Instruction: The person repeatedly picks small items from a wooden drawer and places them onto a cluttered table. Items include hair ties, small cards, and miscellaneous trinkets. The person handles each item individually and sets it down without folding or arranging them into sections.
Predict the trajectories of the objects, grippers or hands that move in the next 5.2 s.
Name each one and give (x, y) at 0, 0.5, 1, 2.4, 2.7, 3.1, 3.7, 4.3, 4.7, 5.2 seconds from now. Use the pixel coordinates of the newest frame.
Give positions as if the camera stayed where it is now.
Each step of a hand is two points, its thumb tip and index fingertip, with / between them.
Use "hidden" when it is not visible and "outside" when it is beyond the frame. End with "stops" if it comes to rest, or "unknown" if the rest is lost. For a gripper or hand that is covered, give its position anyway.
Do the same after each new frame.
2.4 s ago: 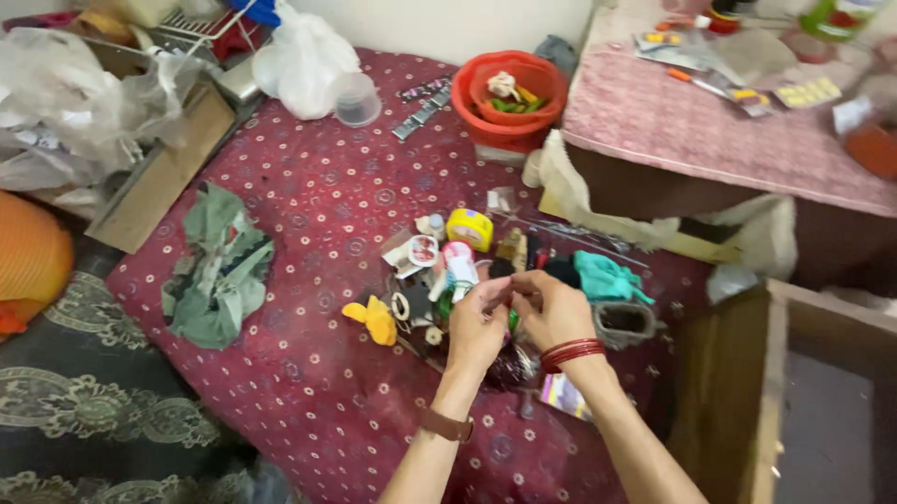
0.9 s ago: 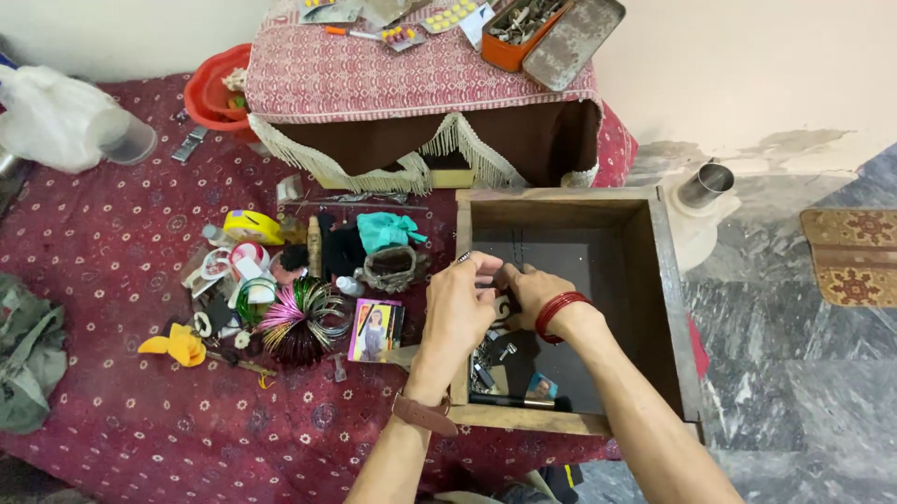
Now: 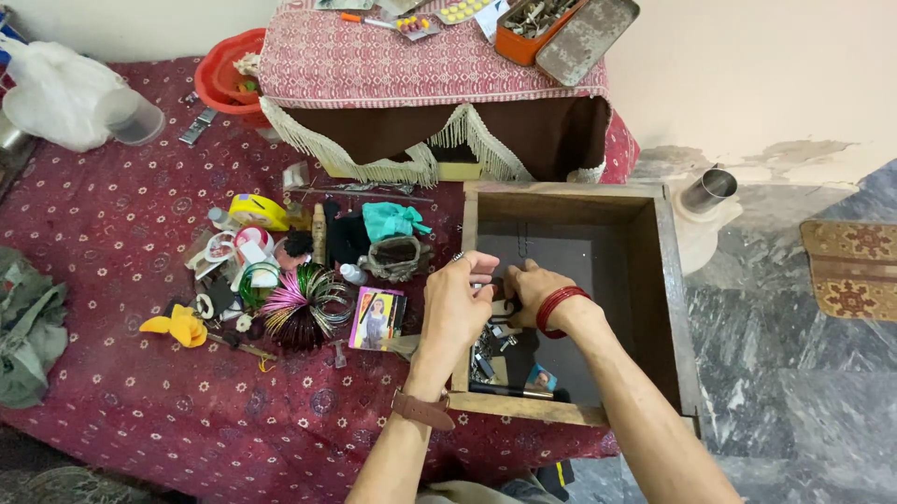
small beige folded paper: hidden (503, 294) (488, 265) (493, 274) (476, 275) (458, 278) (375, 286) (288, 308) (267, 287) (258, 258)
left hand: (487, 287)/(492, 261) (484, 285)/(490, 262) (489, 279)/(477, 247) (477, 286)/(463, 257) (478, 284)/(462, 258) (439, 295)/(431, 265) (369, 307)/(355, 277) (274, 310)/(288, 299) (259, 304)/(245, 289) (240, 266)/(233, 255)
right hand: (517, 324)/(514, 287) (521, 290)/(519, 271) (522, 287)/(510, 271) (510, 292)/(511, 291) (491, 299)/(501, 300) (487, 286)/(485, 292) (401, 289)/(400, 285) (284, 333)/(288, 303) (276, 293)/(277, 287) (274, 257)/(275, 255)

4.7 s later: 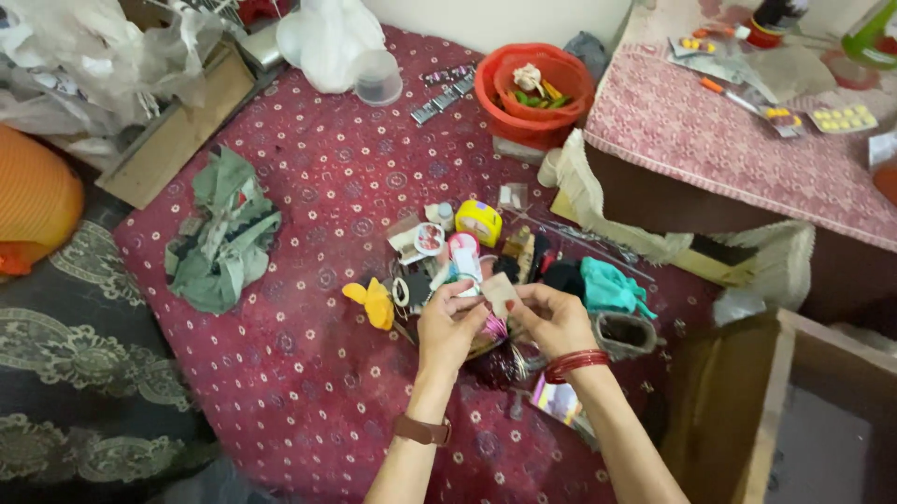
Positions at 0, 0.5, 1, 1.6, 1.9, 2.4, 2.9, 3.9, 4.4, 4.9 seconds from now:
small beige folded paper: (499, 294) (485, 256) (502, 219) (513, 191) (514, 190) (516, 191) (518, 194) (524, 200) stops
left hand: (485, 308)/(470, 284) (470, 258)/(462, 242) (488, 223)/(491, 214) (499, 201)/(503, 188) (501, 197)/(503, 187) (500, 200)/(506, 186) (506, 202)/(507, 183) (531, 240)/(530, 208) (595, 320)/(594, 271) (748, 441)/(749, 377)
right hand: (511, 306)/(508, 299) (501, 262)/(498, 258) (512, 231)/(510, 223) (523, 204)/(519, 195) (525, 203)/(523, 194) (526, 206)/(522, 198) (521, 222)/(512, 203) (540, 248)/(530, 218) (613, 332)/(595, 292) (784, 461)/(757, 411)

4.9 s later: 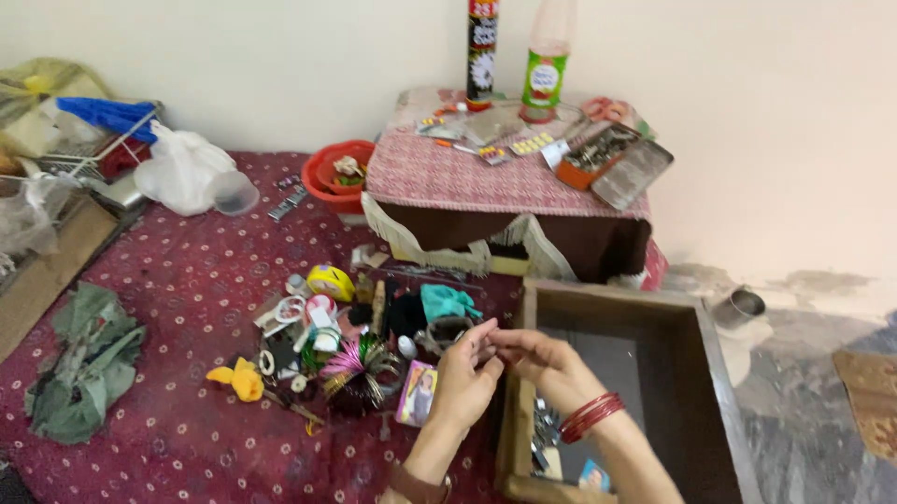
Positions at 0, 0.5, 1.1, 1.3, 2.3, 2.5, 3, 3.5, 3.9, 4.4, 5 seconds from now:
long silver hair clip: hidden hidden hidden hidden (536, 407) (549, 390) (547, 369) (538, 368) stops
bunch of metal hairpins and trinkets: (544, 431) (544, 431) (544, 431) (544, 431) (544, 431) (544, 431) (544, 431) (544, 431) (544, 431) (545, 425) (568, 376)
left hand: (499, 361)/(494, 321) (564, 398)/(568, 376) (545, 377)/(548, 358) (545, 379)/(550, 359) (541, 365)/(540, 365) (538, 365)/(539, 364) (546, 373)/(538, 359) (536, 369)/(530, 358) stops
right hand: (515, 364)/(496, 339) (589, 397)/(581, 389) (587, 412)/(576, 389) (587, 392)/(582, 380) (538, 397)/(544, 407) (553, 374)/(555, 387) (557, 361)/(560, 367) (576, 424)/(579, 415) (566, 401)/(569, 391) (549, 419)/(546, 392) (571, 365)/(569, 365)

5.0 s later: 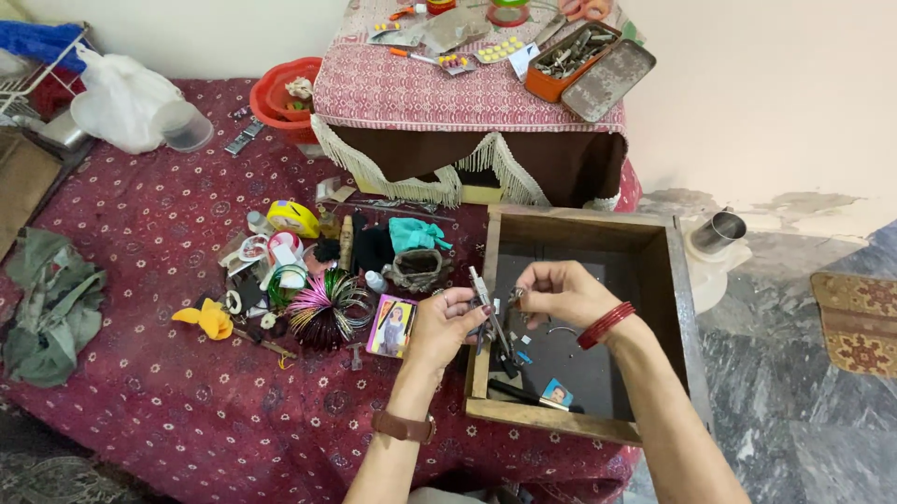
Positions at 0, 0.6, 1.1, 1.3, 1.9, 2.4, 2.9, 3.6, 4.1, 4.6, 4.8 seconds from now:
long silver hair clip: (488, 307) (497, 310) (493, 276) (448, 283) (393, 319) (306, 343) (239, 362) (229, 352) hidden hidden hidden
bunch of metal hairpins and trinkets: (514, 311) (513, 293) (499, 318) (462, 299) (370, 309) (303, 333) (246, 343) (247, 332) (260, 344) stops
left hand: (487, 310)/(484, 299) (494, 311)/(497, 300) (484, 277)/(490, 257) (441, 284)/(445, 265) (370, 318)/(374, 298) (287, 340)/(290, 327) (220, 358)/(234, 347) (217, 354)/(225, 346) (245, 353)/(254, 345) (249, 363)/(252, 342) (251, 364)/(251, 343)
right hand: (520, 299)/(519, 300) (529, 269)/(522, 267) (496, 347)/(483, 328) (483, 303)/(475, 301) (375, 289)/(363, 286) (307, 313)/(299, 307) (250, 328)/(242, 319) (228, 318)/(223, 318) (265, 335)/(258, 326) (279, 329)/(257, 320) (283, 324)/(260, 315)

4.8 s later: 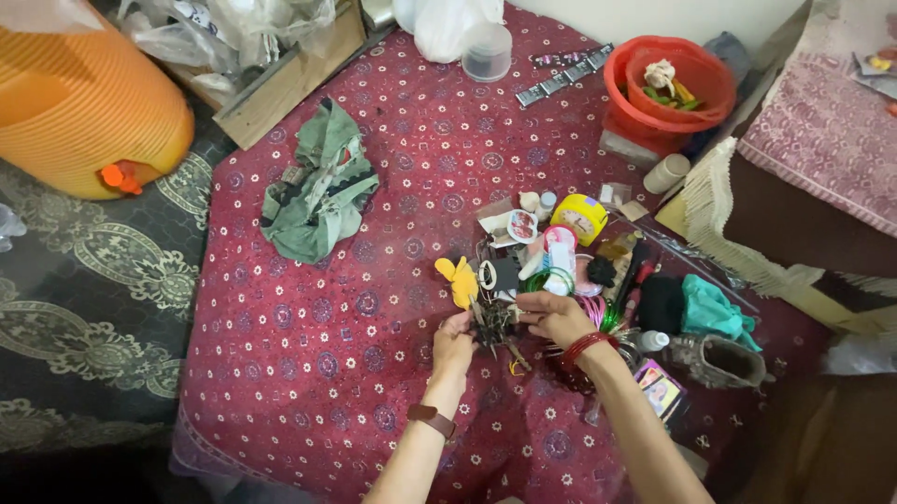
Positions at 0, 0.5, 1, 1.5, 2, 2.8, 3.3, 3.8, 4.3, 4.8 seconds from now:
small blue portrait photo: outside outside outside outside outside outside (864, 489) (850, 455) (869, 465) (858, 459)
bunch of metal hairpins and trinkets: (495, 323) (512, 316) stops
left hand: (468, 337)/(473, 312) (486, 320)/(490, 302) (602, 353)/(613, 327) outside outside outside outside outside outside outside
right hand: (543, 326)/(516, 299) (549, 333)/(531, 310) (660, 379)/(638, 343) outside outside outside outside outside outside outside

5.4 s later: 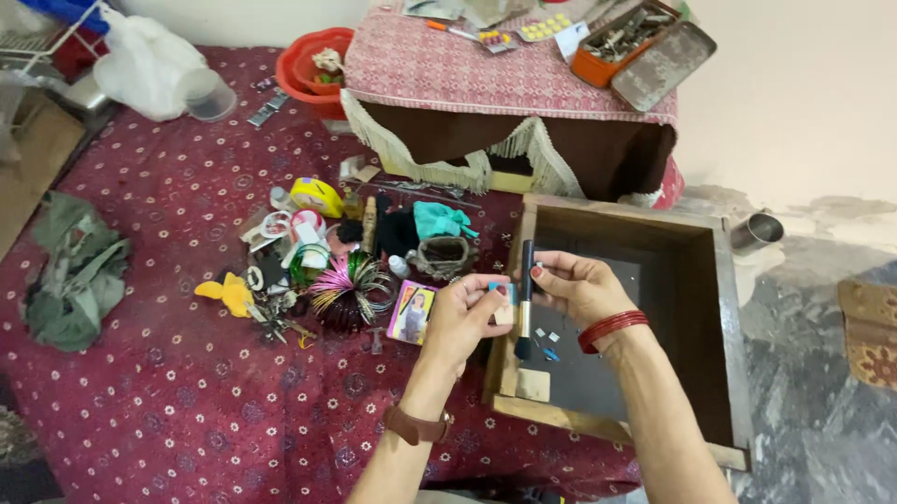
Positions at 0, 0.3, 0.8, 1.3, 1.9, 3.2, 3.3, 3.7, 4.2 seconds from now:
small blue portrait photo: (500, 297) (458, 305) (383, 325) (343, 303) (335, 270) (293, 286) (291, 289) (285, 302) (283, 308)
black makeup brush: (526, 298) (476, 299) (398, 330) (382, 273) (370, 226) (361, 236) stops
small dark rectangular trinket: hidden hidden (413, 302) (367, 281) hidden (316, 272) (316, 276) (317, 281) hidden
left hand: (501, 294)/(507, 283) (475, 314)/(466, 291) (390, 325)/(390, 309) (325, 297)/(332, 290) (327, 278)/(330, 255) (284, 287)/(282, 273) (282, 293)/(280, 278) (274, 305)/(273, 291) (273, 315)/(267, 300)
right hand: (539, 271)/(527, 260) (484, 275)/(476, 265) (406, 323)/(377, 290) (351, 296)/(343, 282) (367, 253)/(376, 248) (320, 273)/(317, 250) (321, 277)/(320, 257) (325, 281)/(320, 266) (326, 282)/(321, 271)

